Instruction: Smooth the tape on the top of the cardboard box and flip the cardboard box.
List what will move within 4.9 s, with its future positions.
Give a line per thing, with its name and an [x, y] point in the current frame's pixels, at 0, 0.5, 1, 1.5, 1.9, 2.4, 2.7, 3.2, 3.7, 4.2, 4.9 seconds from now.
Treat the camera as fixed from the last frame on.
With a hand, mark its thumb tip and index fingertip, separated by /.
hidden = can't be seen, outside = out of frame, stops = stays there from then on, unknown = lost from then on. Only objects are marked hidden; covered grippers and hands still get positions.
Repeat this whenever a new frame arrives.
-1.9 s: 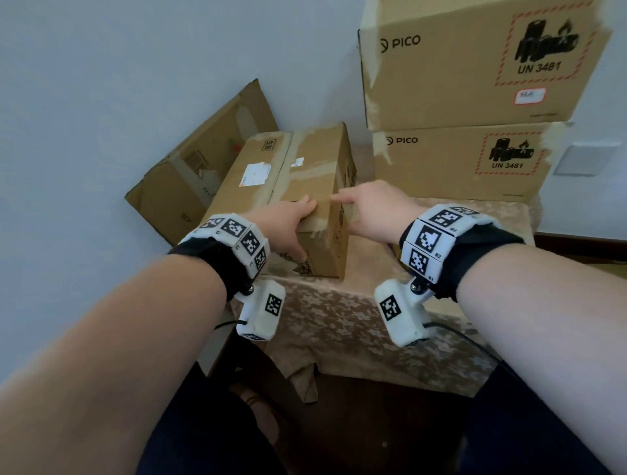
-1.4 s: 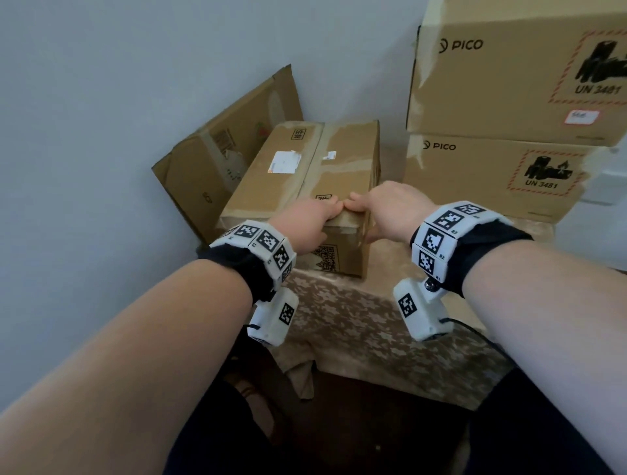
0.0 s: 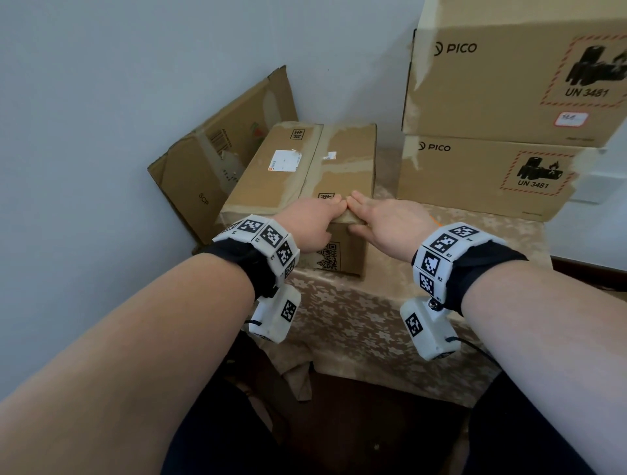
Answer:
small cardboard box with white label: [306, 192] [325, 192] [333, 194] [333, 194] [333, 194] [333, 194] [333, 194] [327, 197] [333, 196] stops
left hand: [328, 232]/[346, 196] [344, 222]/[345, 211] [275, 225]/[288, 207] [283, 261]/[295, 201] [295, 251]/[296, 197] [301, 237]/[298, 198] [296, 236]/[294, 198] [294, 231]/[280, 207] [332, 222]/[329, 194] [337, 231]/[327, 194] [336, 234]/[326, 196]
right hand: [348, 222]/[345, 192] [394, 210]/[381, 190] [330, 241]/[326, 212] [321, 234]/[327, 215] [314, 232]/[327, 216] [308, 230]/[319, 211] [306, 233]/[316, 210] [331, 195]/[337, 184] [337, 220]/[335, 196] [336, 229]/[334, 197] [337, 236]/[333, 195]

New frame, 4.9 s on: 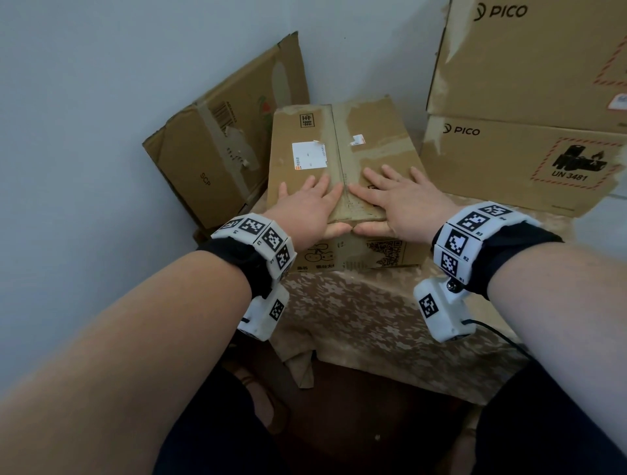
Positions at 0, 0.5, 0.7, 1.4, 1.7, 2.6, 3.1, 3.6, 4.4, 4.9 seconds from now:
left hand: [349, 225]/[340, 181] [367, 234]/[337, 174] [377, 220]/[346, 172] [413, 214]/[365, 165] [430, 217]/[363, 177] [406, 231]/[384, 171] [319, 221]/[294, 181] [305, 230]/[299, 184] [298, 221]/[299, 186] [278, 220]/[297, 191]
right hand: [351, 227]/[347, 181] [364, 224]/[360, 178] [377, 223]/[374, 179] [418, 215]/[410, 173] [420, 214]/[409, 174] [427, 232]/[409, 178] [334, 214]/[333, 180] [327, 229]/[324, 182] [314, 219]/[316, 183] [365, 211]/[359, 179]

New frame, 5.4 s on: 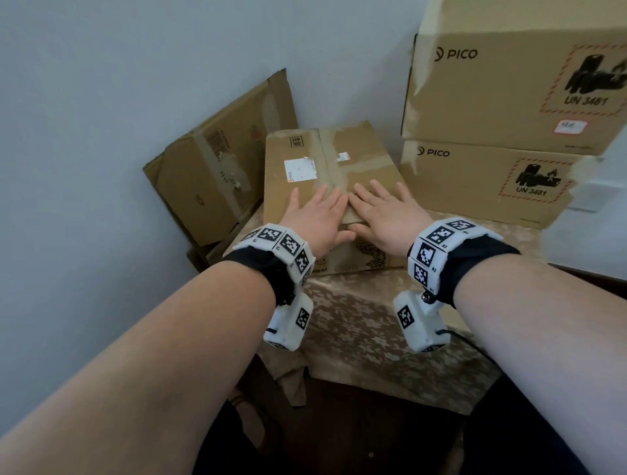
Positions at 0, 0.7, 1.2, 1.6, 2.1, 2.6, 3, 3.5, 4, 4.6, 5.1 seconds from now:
left hand: [356, 231]/[347, 190] [304, 228]/[305, 199] [357, 219]/[358, 186] [389, 215]/[398, 192] [389, 216]/[399, 192] [373, 218]/[375, 189] [285, 226]/[250, 232] [269, 225]/[249, 241] [266, 230]/[254, 248] [271, 245]/[255, 261] [280, 241]/[268, 252]
right hand: [348, 223]/[348, 190] [385, 217]/[376, 191] [402, 208]/[428, 210] [399, 211]/[402, 220] [401, 219]/[412, 228] [387, 232]/[418, 228] [322, 225]/[322, 194] [302, 243]/[286, 206] [300, 245]/[286, 207] [300, 241]/[289, 203] [375, 227]/[403, 207]

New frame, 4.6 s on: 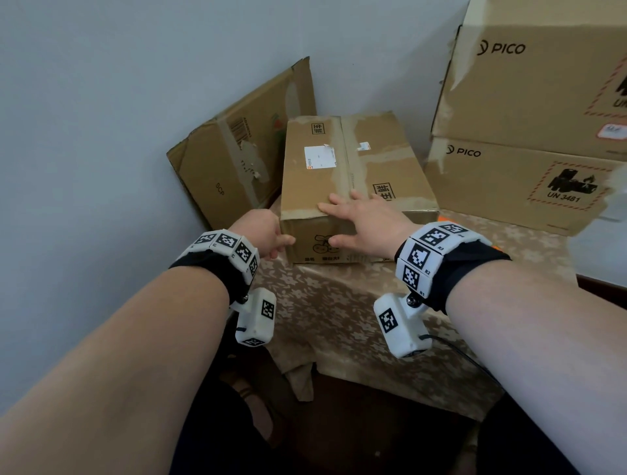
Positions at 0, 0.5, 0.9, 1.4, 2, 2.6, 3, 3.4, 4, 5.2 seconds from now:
small cardboard box with white label: [354, 188] [356, 187] [362, 166] [368, 171] [364, 188] [355, 169] [349, 132] [354, 145] [328, 148] [342, 183]
left hand: [293, 240]/[277, 255] [303, 236]/[288, 246] [297, 174]/[281, 191] [263, 27]/[292, 89] [291, 145]/[272, 137] [293, 187]/[269, 188] [313, 158]/[275, 166] [338, 123]/[344, 176] [284, 112]/[282, 148] [284, 179]/[280, 187]
right hand: [327, 238]/[316, 198] [404, 227]/[432, 207] [411, 179]/[450, 130] [490, 15]/outside [435, 121]/[477, 107] [412, 173]/[435, 160] [455, 90]/[439, 93] [384, 184]/[361, 138] [371, 174]/[383, 126] [419, 208]/[404, 195]

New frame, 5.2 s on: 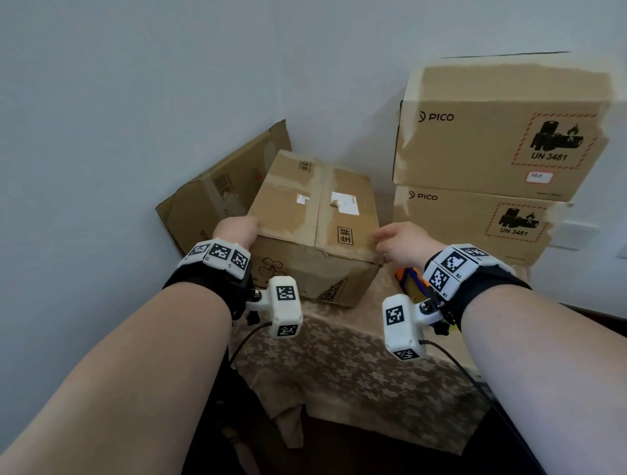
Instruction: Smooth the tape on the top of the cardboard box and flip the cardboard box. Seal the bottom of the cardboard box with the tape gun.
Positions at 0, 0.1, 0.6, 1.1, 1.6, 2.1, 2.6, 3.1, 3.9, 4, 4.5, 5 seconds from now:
small cardboard box with white label: [315, 227] [316, 233] [316, 237] [316, 237] [316, 237] [318, 242] stops
blue and orange tape gun: [415, 287] [415, 287] [424, 286] [425, 266] [351, 216] [328, 227] [321, 229] [312, 231] [349, 252] [347, 253] [341, 257] [339, 260]
left hand: [263, 226]/[261, 233] [248, 239]/[257, 245] [289, 236]/[262, 228] [291, 239]/[260, 225] [294, 250]/[260, 234] [287, 257]/[248, 230] [249, 208]/[268, 238] [258, 222]/[263, 225] [240, 243]/[235, 260] [239, 249]/[235, 268] [239, 249]/[239, 266] [240, 259]/[235, 277]
right hand: [381, 247]/[370, 236] [389, 245]/[377, 235] [403, 283]/[417, 283] [439, 259]/[436, 268] [370, 181]/[382, 210] [339, 187]/[345, 212] [332, 191]/[337, 213] [316, 192]/[326, 219] [333, 213]/[353, 233] [331, 217]/[351, 235] [326, 221]/[348, 236] [325, 225]/[351, 243]

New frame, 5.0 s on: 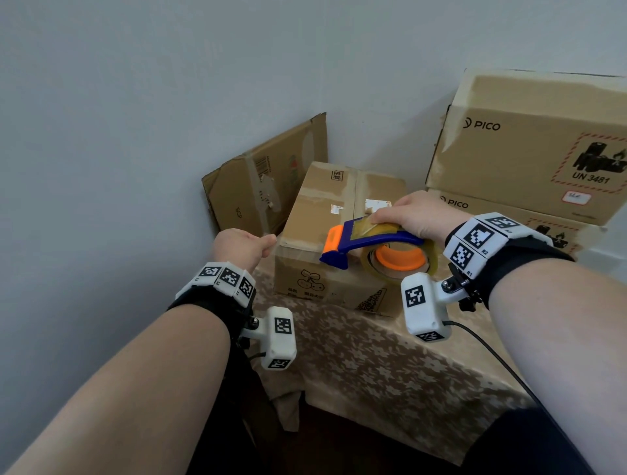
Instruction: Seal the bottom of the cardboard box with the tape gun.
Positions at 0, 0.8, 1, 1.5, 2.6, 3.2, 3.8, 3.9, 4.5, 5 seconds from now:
blue and orange tape gun: [380, 246] [352, 248] [346, 255] [339, 262] [337, 257] [338, 257] [371, 245] [375, 245] [378, 245] [394, 244]
left hand: [274, 236]/[267, 253] [272, 242]/[272, 263] [271, 246]/[274, 265] [269, 253]/[257, 264] [248, 221]/[273, 247] [295, 264]/[298, 229] [299, 284]/[321, 237] [308, 285]/[322, 237] [327, 293]/[326, 246] [333, 292]/[330, 241]
right hand: [365, 213]/[386, 234] [314, 279]/[321, 223] [343, 277]/[302, 233] [338, 281]/[296, 244] [329, 285]/[299, 242] [327, 279]/[300, 241] [329, 245]/[342, 205] [347, 217]/[361, 197] [377, 212]/[389, 227] [392, 212]/[398, 234]

